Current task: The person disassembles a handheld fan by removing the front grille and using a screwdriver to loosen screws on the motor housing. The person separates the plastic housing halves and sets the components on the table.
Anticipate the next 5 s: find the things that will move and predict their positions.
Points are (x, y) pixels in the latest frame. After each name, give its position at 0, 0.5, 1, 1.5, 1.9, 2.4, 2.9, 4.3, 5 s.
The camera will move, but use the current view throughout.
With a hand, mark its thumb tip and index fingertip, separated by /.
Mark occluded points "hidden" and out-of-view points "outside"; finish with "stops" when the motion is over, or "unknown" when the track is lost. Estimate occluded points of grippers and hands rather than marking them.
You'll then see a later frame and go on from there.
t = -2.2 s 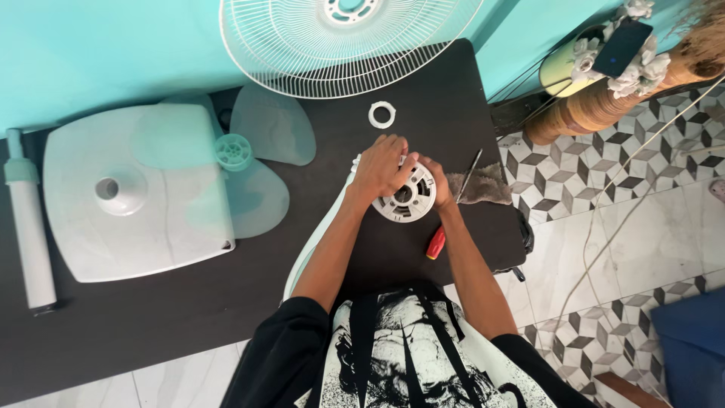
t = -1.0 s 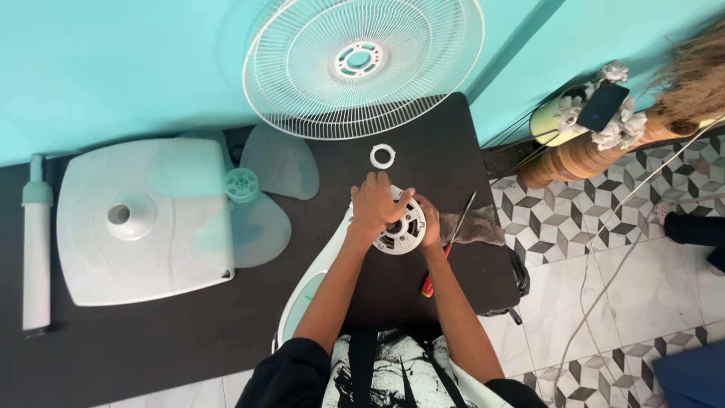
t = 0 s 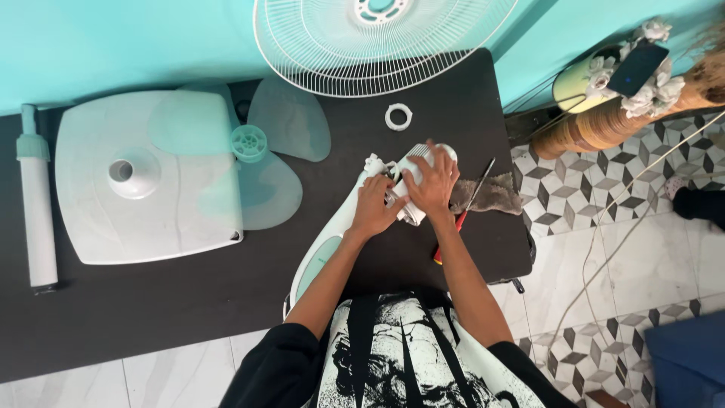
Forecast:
white vented motor cover: (428, 172) (418, 177) stops
left hand: (407, 201)/(393, 188) (403, 197)/(386, 200) (404, 194)/(387, 198) (399, 193)/(383, 194) (395, 192)/(379, 187) (395, 191)/(381, 188) (394, 191)/(380, 188) (413, 210)/(382, 186) (410, 209)/(376, 190)
right hand: (405, 173)/(410, 161) (402, 173)/(404, 164) (400, 170)/(402, 162) (397, 166)/(398, 161) (396, 165)/(397, 161) (398, 162)/(401, 161) (398, 159)/(401, 157) (403, 177)/(398, 168) (400, 171)/(397, 167)

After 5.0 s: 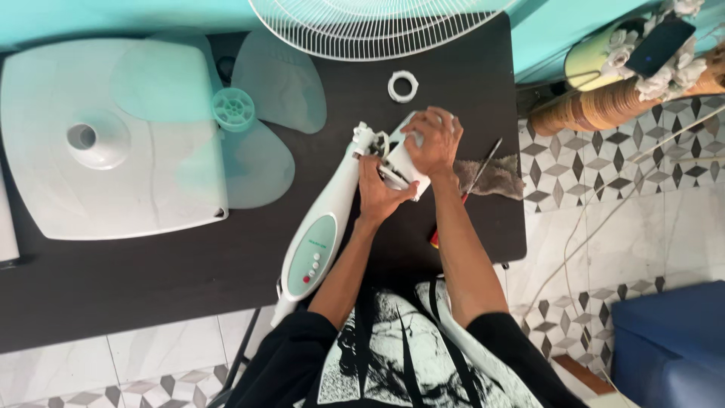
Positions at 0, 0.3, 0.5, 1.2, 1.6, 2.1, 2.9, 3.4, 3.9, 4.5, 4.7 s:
white vented motor cover: (421, 147) (422, 151) (423, 151) (418, 137) (417, 135) (422, 147) (424, 140) (427, 141) (428, 140) (440, 137) (448, 139)
white fan body with motor and control panel: (334, 199) (339, 204) (338, 206) (334, 211) (333, 207) (331, 210) (334, 207) (336, 207) (330, 215) stops
left hand: (417, 183)/(382, 161) (415, 184)/(382, 160) (411, 180)/(380, 153) (411, 186)/(396, 156) (410, 188)/(395, 151) (414, 165)/(380, 129) (409, 188)/(408, 146) (412, 185)/(411, 154) (410, 184)/(393, 149) (406, 179)/(393, 148) (404, 180)/(394, 147)
right hand: (409, 139)/(405, 135) (406, 138)/(405, 136) (407, 133)/(407, 134) (414, 151)/(419, 124) (412, 148)/(419, 118) (421, 141)/(422, 119) (417, 127)/(417, 114) (417, 127)/(418, 114) (419, 123)/(423, 112) (432, 125)/(436, 110) (442, 128)/(447, 113)

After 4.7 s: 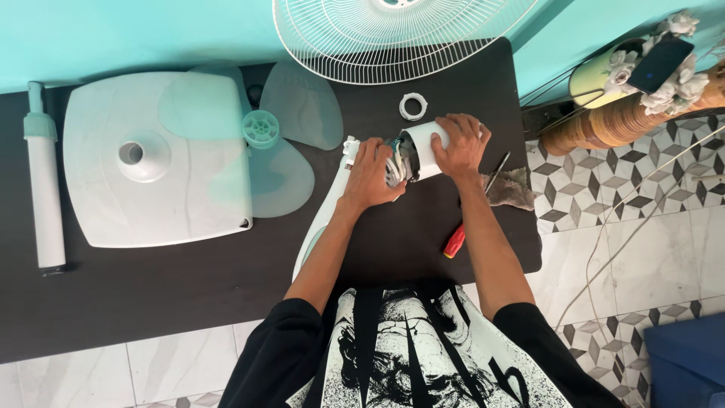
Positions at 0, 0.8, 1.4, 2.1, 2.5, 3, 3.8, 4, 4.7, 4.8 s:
white vented motor cover: (442, 146) (466, 138) (470, 140) (461, 112) (468, 112) (473, 107) (455, 107) stops
white fan body with motor and control panel: (330, 207) (327, 204) (322, 200) (322, 200) (322, 200) (322, 200) (311, 211) (313, 215) (310, 222) (310, 228)
left hand: (401, 182)/(390, 150) (406, 176)/(395, 153) (419, 162)/(419, 155) (413, 116)/(402, 105) (438, 119)/(432, 105) (422, 170)/(419, 161) (332, 185)/(325, 176) (333, 182)/(336, 179) (390, 170)/(383, 167) (398, 169)/(389, 167)
right hand: (434, 135)/(438, 122) (463, 127)/(477, 110) (461, 131)/(479, 113) (470, 138)/(502, 102) (458, 120)/(496, 89) (454, 108)/(503, 78) (376, 194)/(386, 175) (375, 192)/(389, 178) (402, 188)/(400, 179) (406, 187)/(402, 175)

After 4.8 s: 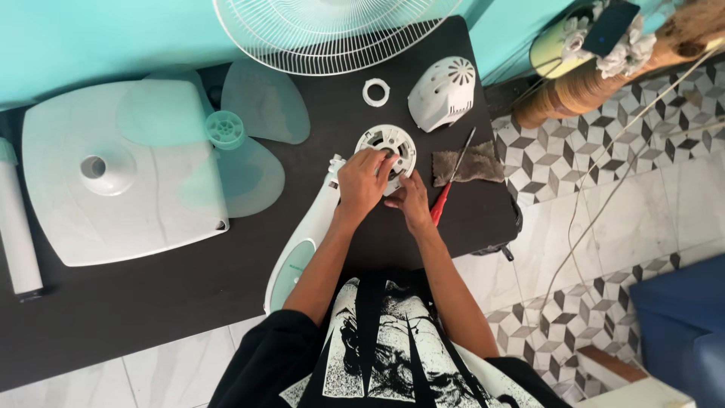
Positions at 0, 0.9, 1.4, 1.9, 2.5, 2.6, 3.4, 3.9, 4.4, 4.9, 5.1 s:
red-handled screwdriver: (445, 192) (447, 189) (446, 184) (504, 179) (488, 194) (484, 191) (457, 164) (459, 161) (458, 147) (453, 154) (433, 148)
left hand: (396, 157)/(387, 156) (395, 141)/(394, 134) (396, 147)/(396, 141) (393, 154)/(389, 137) (395, 161)/(392, 149) (394, 161)/(392, 148) (400, 162)/(399, 149) (399, 154)/(394, 141) (398, 154)/(397, 139) (393, 148)/(391, 133) (396, 153)/(394, 138)
right hand: (404, 175)/(399, 163) (421, 181)/(430, 186) (426, 205)/(445, 189) (517, 182)/(543, 178) (513, 197)/(544, 196) (508, 194)/(536, 194) (455, 161)/(486, 150) (456, 149)/(478, 147) (456, 125)/(471, 131) (437, 160)/(455, 152) (418, 152)/(437, 140)

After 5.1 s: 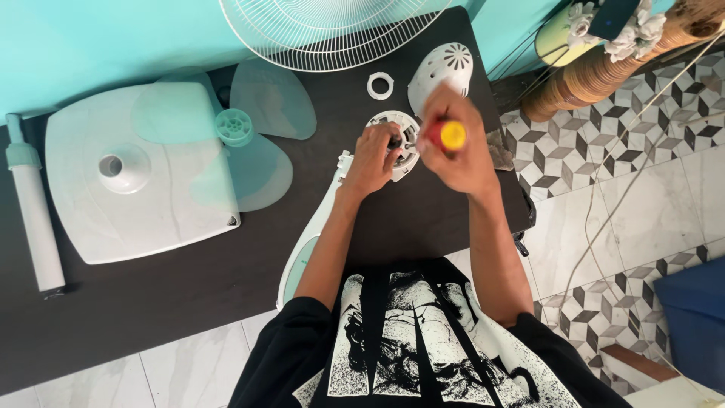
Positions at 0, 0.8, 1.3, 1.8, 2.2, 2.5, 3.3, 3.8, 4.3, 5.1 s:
red-handled screwdriver: (433, 138) (455, 150) (445, 133) (449, 139) (450, 152) (454, 142) (450, 133) (453, 143) (436, 134) (445, 154)
left hand: (399, 151)/(397, 135) (396, 148)/(392, 135) (395, 147)/(391, 128) (397, 147)/(390, 123) (395, 149)/(389, 123) (396, 148)/(390, 124) (397, 150)/(393, 130) (396, 148)/(391, 125) (396, 150)/(387, 124) (398, 151)/(395, 131)
right hand: (419, 144)/(437, 130) (434, 139)/(455, 115) (439, 134)/(463, 106) (438, 116)/(480, 101) (455, 126)/(469, 109) (455, 117)/(487, 99) (451, 128)/(488, 104) (459, 117)/(483, 115) (435, 131)/(465, 109) (438, 133)/(468, 128)

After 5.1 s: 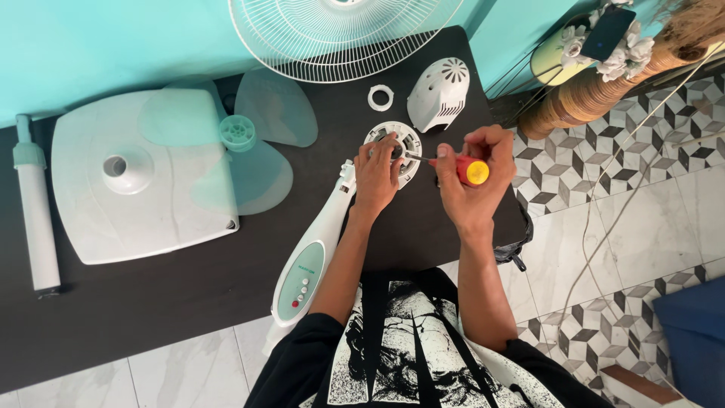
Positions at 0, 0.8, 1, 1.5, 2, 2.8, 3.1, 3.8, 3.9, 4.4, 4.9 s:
white fan body with motor and control panel: (325, 227) (324, 228) (323, 232) (318, 235) stops
red-handled screwdriver: (449, 165) (467, 172) (471, 172) (463, 173) (452, 167) (449, 168) (459, 183) (462, 160) (462, 170) (447, 162) (457, 170)
right hand: (442, 145)/(471, 141) (460, 160)/(477, 155) (461, 160)/(489, 155) (457, 164)/(476, 137) (446, 165)/(483, 145) (442, 171)/(474, 146) (446, 170)/(466, 151) (469, 163)/(486, 136) (458, 161)/(480, 139) (435, 164)/(468, 137) (438, 156)/(463, 140)

